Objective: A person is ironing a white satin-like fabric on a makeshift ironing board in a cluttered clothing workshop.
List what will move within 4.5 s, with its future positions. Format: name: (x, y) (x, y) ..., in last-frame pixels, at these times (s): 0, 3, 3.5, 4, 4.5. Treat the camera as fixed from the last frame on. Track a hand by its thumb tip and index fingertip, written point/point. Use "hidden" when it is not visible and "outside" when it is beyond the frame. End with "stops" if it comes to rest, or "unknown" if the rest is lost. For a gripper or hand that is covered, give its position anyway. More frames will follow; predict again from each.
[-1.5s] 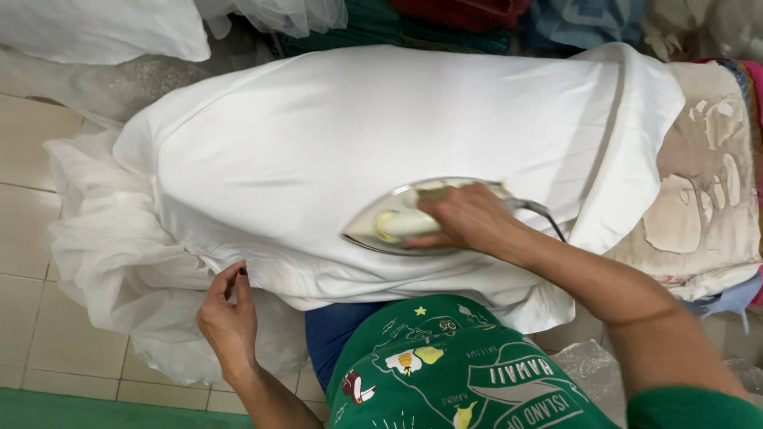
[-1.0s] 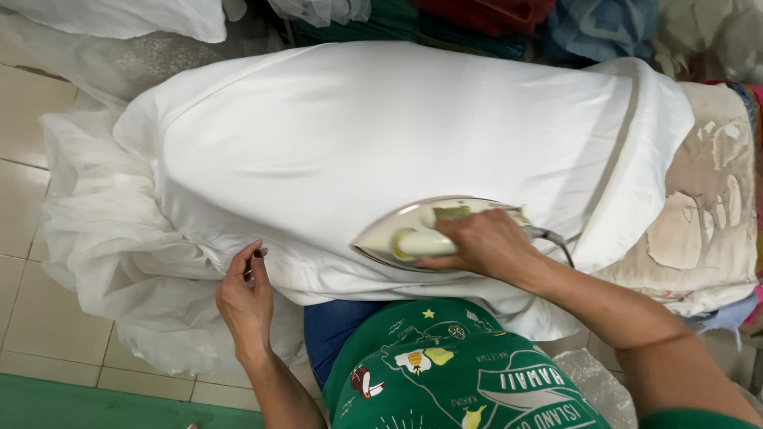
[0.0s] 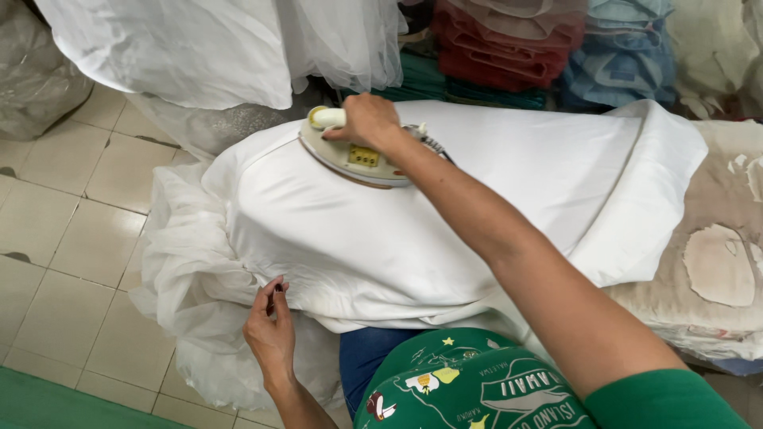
cream electric iron: (358, 147) outside stops
white satin dress: (417, 220) (465, 221) (457, 222) (453, 218) (442, 208)
right hand: (322, 144)/(356, 134) outside (733, 339)/(749, 370) (701, 322)/(747, 343) outside

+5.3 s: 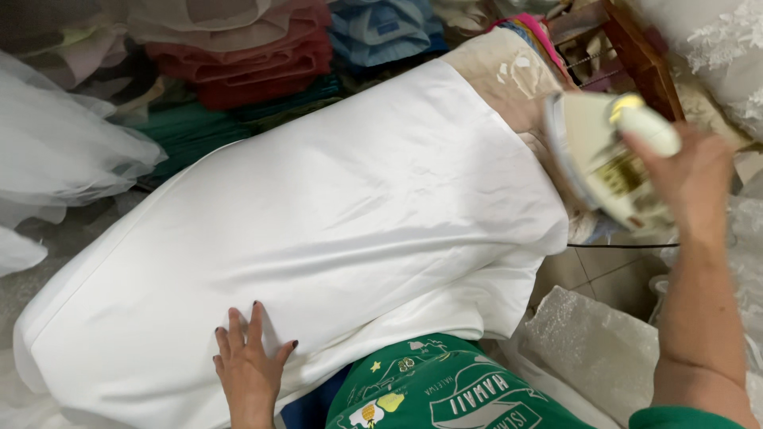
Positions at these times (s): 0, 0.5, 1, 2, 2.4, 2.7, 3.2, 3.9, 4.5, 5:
cream electric iron: (618, 161) (492, 127) (516, 186) (457, 221) (441, 117) (433, 160) (369, 151) (352, 253) (290, 176) (351, 246)
left hand: (292, 350)/(255, 312) (287, 351)/(254, 325) (289, 348)/(257, 344) (288, 350)/(257, 346) (290, 348)/(258, 345) (292, 348)/(260, 346) stops
right hand: (628, 142)/(662, 142) (481, 106)/(518, 109) (509, 165)/(544, 171) (454, 234)/(478, 207) (421, 110)/(453, 98) (418, 163)/(451, 150) (353, 158)/(381, 134) (336, 290)/(351, 247) (260, 187)/(287, 162) (336, 264)/(366, 233)

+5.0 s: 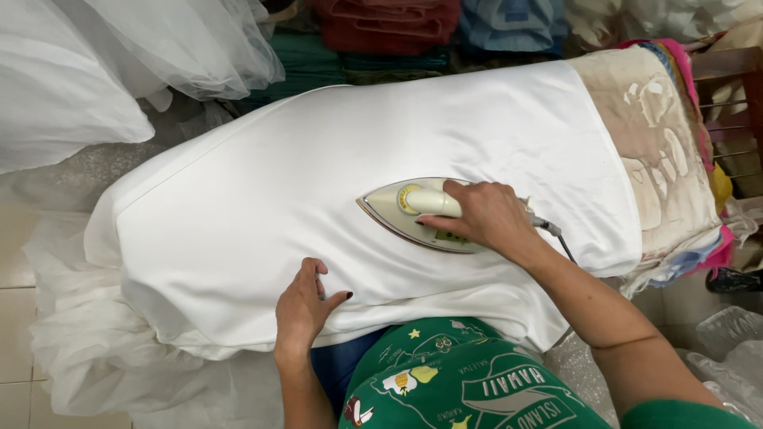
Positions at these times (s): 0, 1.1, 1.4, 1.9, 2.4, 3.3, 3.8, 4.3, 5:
cream electric iron: (435, 216) (420, 117) (411, 142) (387, 157) (389, 190) (376, 194) (625, 202) (607, 121) (570, 197)
left hand: (348, 302)/(324, 285) (346, 300)/(322, 283) (341, 297)/(326, 291) (338, 297)/(331, 296) (336, 296)/(331, 299) (262, 312)/(249, 291) (342, 286)/(309, 254) (338, 282)/(302, 248) (334, 287)/(301, 251)
right hand: (424, 228)/(458, 207) (390, 107)/(439, 100) (383, 146)/(415, 128) (362, 167)/(396, 140) (362, 207)/(401, 179) (342, 201)/(375, 177) (632, 176)/(662, 200) (604, 83)/(633, 118) (559, 181)/(599, 199)

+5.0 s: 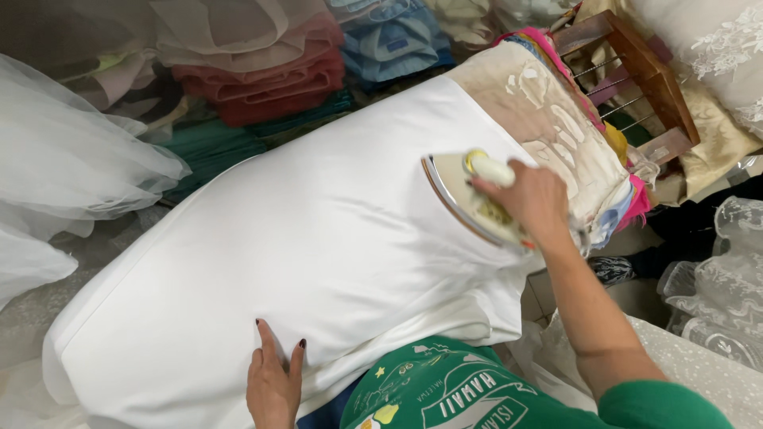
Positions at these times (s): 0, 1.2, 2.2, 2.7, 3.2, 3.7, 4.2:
cream electric iron: (486, 198) (417, 120) (403, 129) (411, 233) (337, 175) (310, 195) (349, 249)
right hand: (469, 188)/(513, 190) (391, 109)/(433, 99) (379, 124)/(420, 117) (391, 248)/(421, 215) (310, 184)/(344, 163) (277, 203)/(319, 181) (321, 264)/(353, 232)

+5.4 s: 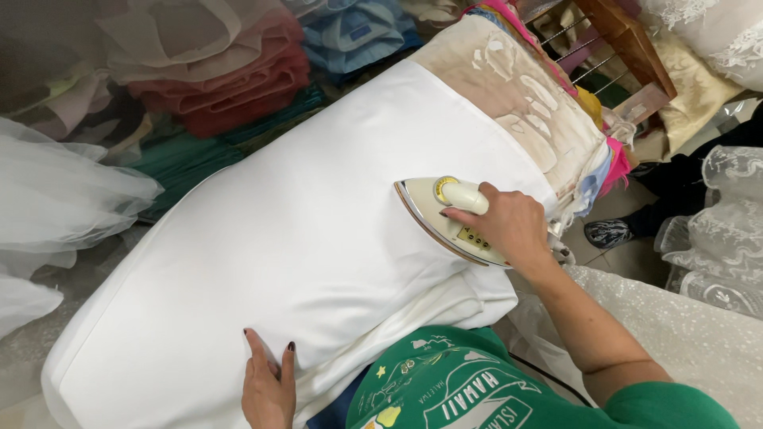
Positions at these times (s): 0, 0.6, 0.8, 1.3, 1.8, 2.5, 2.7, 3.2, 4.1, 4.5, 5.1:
cream electric iron: (463, 219) (419, 141) (425, 219) (356, 112) (392, 263) (288, 202) (313, 277) (232, 183) (503, 141) (468, 90) (494, 150)
left hand: (291, 356)/(245, 337) (288, 354)/(245, 334) (289, 355)/(244, 336) (286, 351)/(244, 332) (291, 357)/(250, 334) (262, 382)/(255, 362) (232, 412)/(228, 396) (236, 418)/(231, 402) (290, 344)/(278, 327) (286, 339)/(276, 325) (286, 339)/(278, 324)
right hand: (448, 220)/(487, 211) (396, 135)/(429, 108) (409, 231)/(442, 205) (323, 105)/(366, 93) (384, 289)/(411, 253) (263, 221)/(288, 183) (301, 309)/(326, 265) (195, 192)/(234, 164) (491, 119)/(534, 117) (446, 72)/(490, 77) (478, 132)/(516, 140)

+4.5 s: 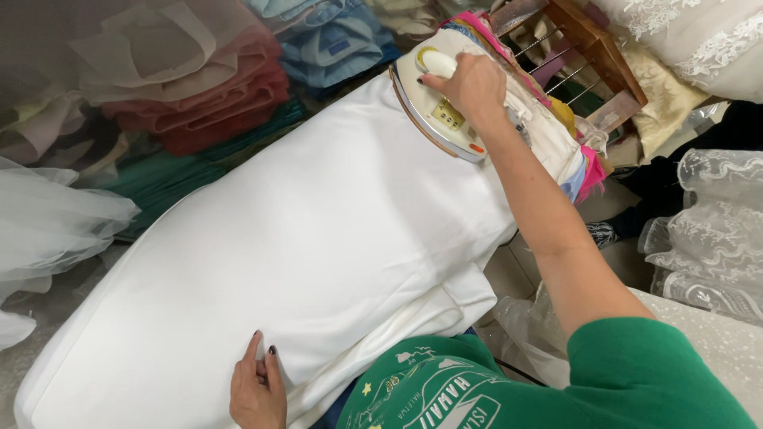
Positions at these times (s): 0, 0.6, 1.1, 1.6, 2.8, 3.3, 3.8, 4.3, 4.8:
cream electric iron: (444, 101) (470, 159) (426, 146) (421, 191) (287, 187) (249, 252) (310, 308) (266, 242) (141, 282)
left hand: (267, 355)/(257, 341) (268, 355)/(259, 340) (267, 358)/(257, 341) (268, 360)/(256, 340) (246, 396)/(245, 378) (221, 425)/(217, 408) outside/(219, 412) (222, 425)/(217, 408) outside
right hand: (420, 84)/(463, 88) (453, 142)/(491, 149) (409, 132)/(444, 131) (405, 192)/(445, 176) (257, 205)/(289, 172) (228, 278)/(254, 235) (299, 343)/(323, 297) (242, 262)/(275, 221) (104, 313)/(133, 269)

